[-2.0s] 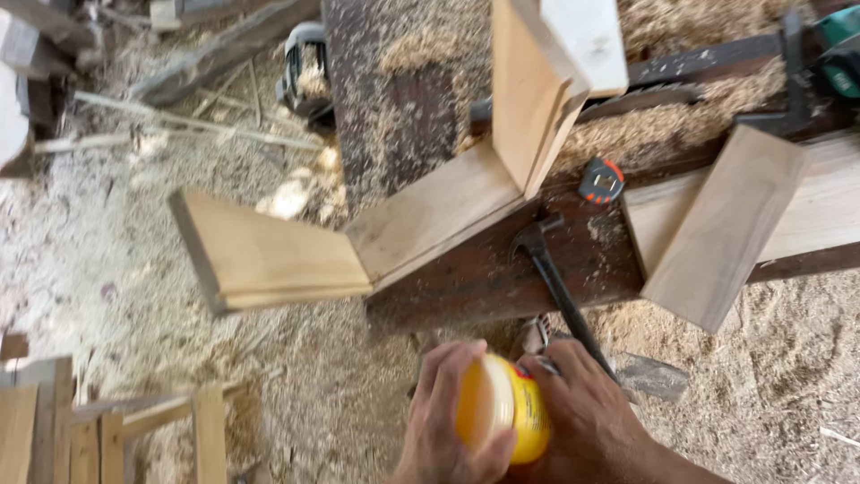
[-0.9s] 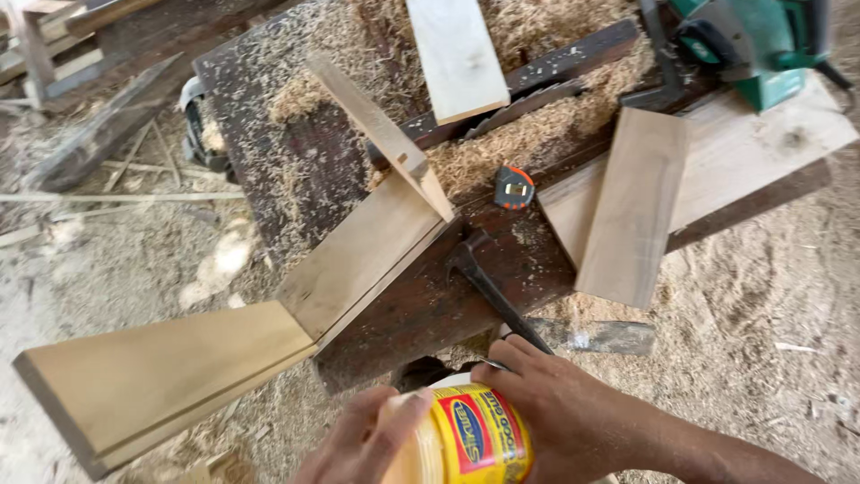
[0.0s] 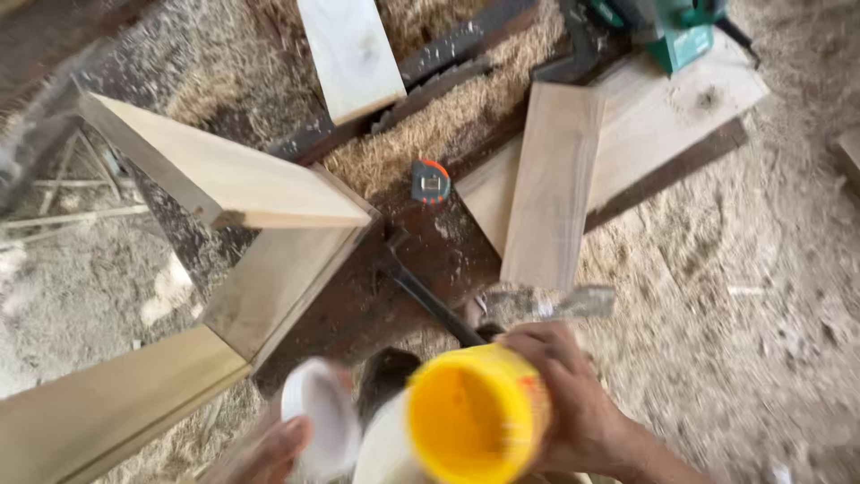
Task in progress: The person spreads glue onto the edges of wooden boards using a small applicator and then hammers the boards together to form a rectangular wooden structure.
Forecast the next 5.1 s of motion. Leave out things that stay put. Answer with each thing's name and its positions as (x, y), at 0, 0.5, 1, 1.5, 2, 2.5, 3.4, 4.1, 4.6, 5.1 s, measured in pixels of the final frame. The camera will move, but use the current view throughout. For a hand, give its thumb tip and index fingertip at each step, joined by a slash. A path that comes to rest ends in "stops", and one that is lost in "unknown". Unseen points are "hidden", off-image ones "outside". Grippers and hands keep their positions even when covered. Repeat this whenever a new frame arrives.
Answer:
yellow wood glue jar: (478, 411) (588, 384) (517, 325) (306, 409) (266, 410) (229, 411) (194, 404) (346, 341) (262, 377) (176, 221)
white plastic jar lid: (320, 417) (476, 179) (508, 165) stops
thin metal glue applicator: (544, 371) (653, 351) (513, 381) (412, 402) (437, 334) (259, 420) (263, 400) (272, 295) (302, 273) (393, 315)
left hand: (380, 473)/(365, 397) (490, 209)/(460, 151) (510, 419)/(465, 287) (342, 423)/(307, 377) (320, 401)/(228, 383) (299, 398)/(190, 378) (267, 385)/(149, 375) (390, 347)/(320, 322) (329, 368)/(265, 359) (215, 209)/(171, 221)
right hand: (505, 459)/(514, 357) (553, 354)/(593, 316) (516, 369)/(527, 305) (397, 379)/(393, 331) (469, 366)/(469, 341) (284, 439)/(253, 417) (305, 410)/(277, 385) (290, 294)/(279, 281) (331, 290)/(315, 269) (409, 331)/(406, 314)

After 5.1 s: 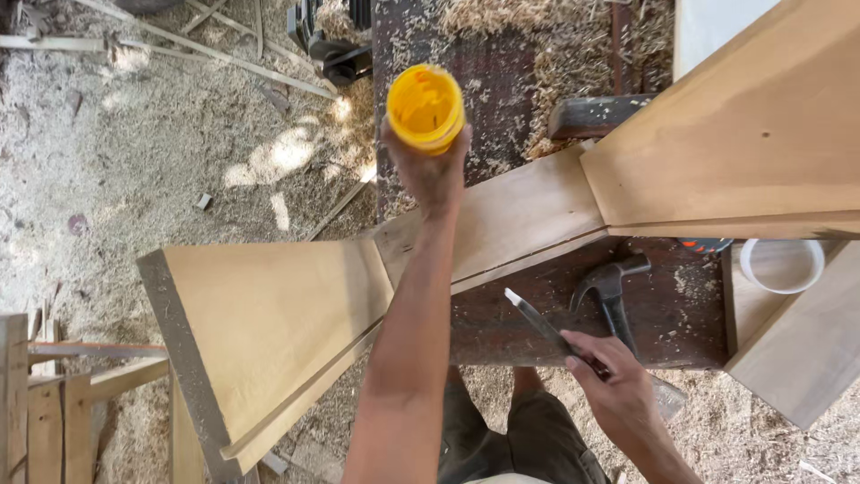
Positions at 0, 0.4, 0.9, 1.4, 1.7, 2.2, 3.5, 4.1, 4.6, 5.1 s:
thin metal glue applicator: (554, 335) (463, 287) (422, 278) (420, 276) (417, 276) (417, 276) (442, 277) (424, 268) (431, 260) (431, 276)
left hand: (468, 122)/(396, 104) (523, 324)/(507, 312) (383, 410)/(370, 403) (388, 401)/(369, 385) (386, 396)/(361, 379) (383, 399)/(353, 377) (380, 391)/(347, 350) (369, 386)/(333, 340) (374, 390)/(333, 334) (380, 392)/(364, 353)
right hand: (574, 364)/(568, 341) (482, 316)/(477, 290) (439, 302)/(433, 276) (436, 303)/(428, 275) (438, 303)/(426, 279) (436, 320)/(422, 290) (469, 301)/(448, 275) (444, 309)/(425, 266) (449, 295)/(431, 256) (440, 321)/(433, 274)

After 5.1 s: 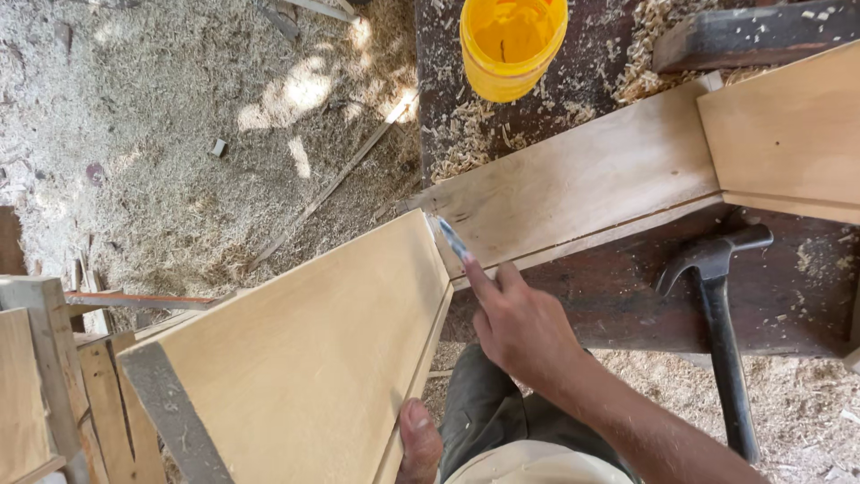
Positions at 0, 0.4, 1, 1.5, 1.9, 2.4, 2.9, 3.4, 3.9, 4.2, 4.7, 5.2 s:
thin metal glue applicator: (469, 263) (455, 267) (473, 248) (470, 253) (472, 257) (479, 260) (459, 279) (462, 284) (482, 301) (582, 362) outside outside
left hand: (419, 404)/(397, 362) (424, 404)/(400, 368) (426, 404)/(402, 374) (425, 403)/(402, 376) (424, 403)/(403, 381) (425, 405)/(403, 388) (425, 402)/(405, 389) (423, 401)/(403, 392) (417, 396)/(398, 391) (437, 414)/(417, 417) (509, 163)/(465, 141) (541, 126)/(461, 86)
right hand: (481, 317)/(471, 260) (470, 319)/(459, 267) (497, 268)/(461, 234) (497, 276)/(462, 241) (505, 299)/(475, 255) (508, 293)/(480, 248) (490, 318)/(466, 274) (484, 328)/(464, 280) (506, 334)/(485, 291) (610, 384)/(569, 336) outside (529, 37)/(528, 21)

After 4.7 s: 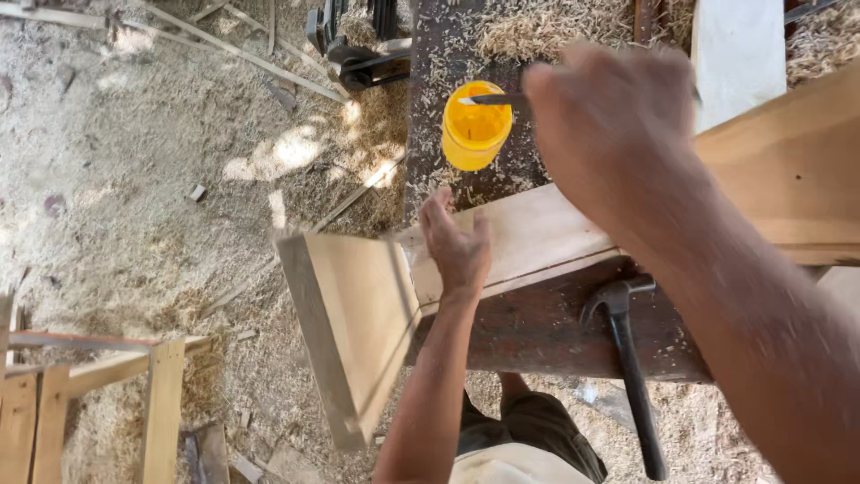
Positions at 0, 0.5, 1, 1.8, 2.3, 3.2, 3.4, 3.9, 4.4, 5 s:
thin metal glue applicator: (517, 100) (511, 111) (507, 119) (467, 294) (444, 302) (446, 300) (434, 321) (437, 313) (435, 286) (447, 338)
left hand: (479, 212)/(449, 193) (502, 189)/(449, 156) (498, 198)/(446, 166) (403, 358)/(401, 351) (393, 377)/(389, 368) (411, 350)/(405, 341) (408, 349)/(404, 339) (410, 349)/(408, 345) (412, 349)/(409, 343) (408, 342)/(409, 339)
right hand: (550, 108)/(557, 105) (497, 131)/(497, 121) (532, 111)/(534, 112) (495, 312)/(480, 291) (464, 340)/(452, 306) (459, 334)/(452, 301) (449, 355)/(441, 322) (453, 347)/(443, 315) (450, 319)/(439, 289) (460, 361)/(454, 336)

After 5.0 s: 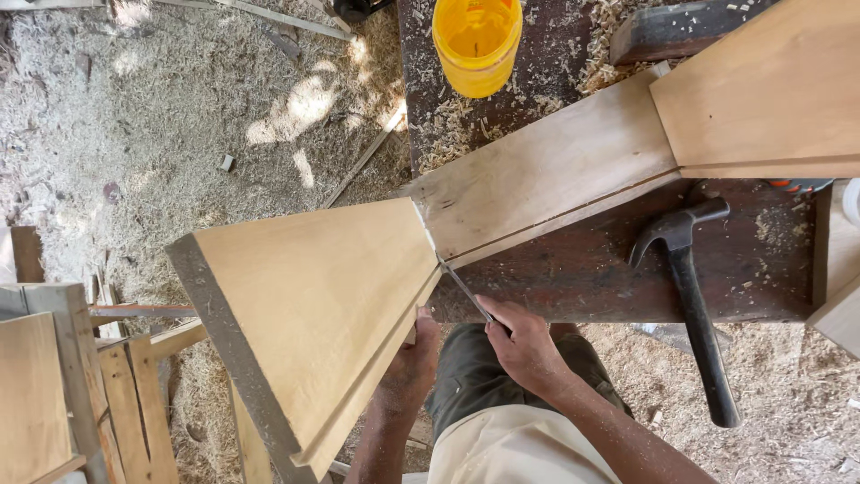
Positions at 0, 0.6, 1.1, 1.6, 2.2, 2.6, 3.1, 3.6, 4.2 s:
thin metal glue applicator: (474, 300) (464, 301) (460, 312) (481, 311) (489, 267) (472, 255) (471, 246) (467, 243) (472, 270)
left hand: (424, 312)/(426, 308) (420, 313)/(421, 304) (421, 314)/(424, 307) (418, 313)/(423, 309) (428, 336)/(399, 307) (430, 345)/(380, 306) (432, 352)/(382, 314) (430, 348)/(396, 313) (430, 344)/(377, 309)
right hand: (491, 324)/(482, 296) (482, 324)/(473, 304) (475, 330)/(466, 311) (502, 339)/(493, 318) (511, 290)/(500, 262) (500, 291)/(483, 255) (498, 277)/(481, 244) (496, 265)/(475, 241) (504, 293)/(484, 268)

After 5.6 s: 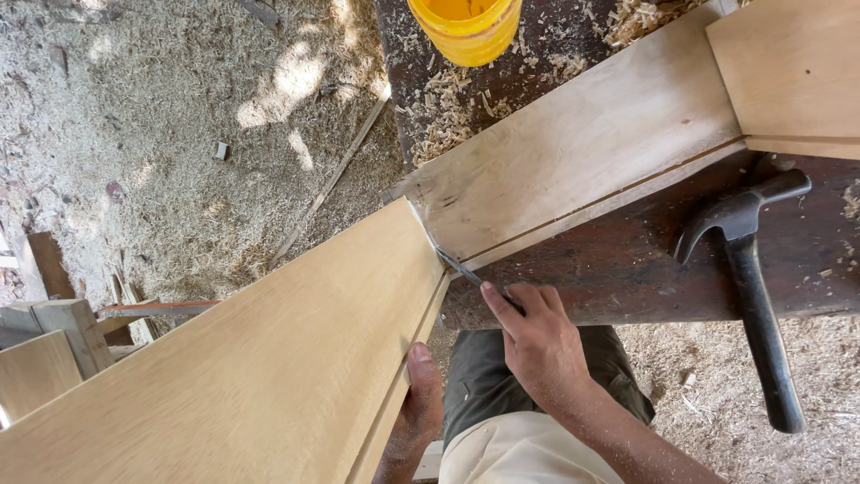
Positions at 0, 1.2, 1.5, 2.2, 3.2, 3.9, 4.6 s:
thin metal glue applicator: (480, 282) (473, 274) (496, 286) (473, 281) (528, 345) (450, 250) (445, 252)
left hand: (423, 355)/(385, 322) (425, 355)/(372, 321) (426, 356)/(382, 324) (430, 345)/(404, 324) (259, 333)/(320, 130) (303, 234)/(402, 143) (254, 260)/(358, 190)
right hand: (506, 321)/(484, 286) (508, 297)/(483, 272) (531, 307)/(508, 284) (508, 320)/(482, 284) (539, 387)/(541, 359) (448, 281)/(458, 266) (444, 277)/(454, 263)

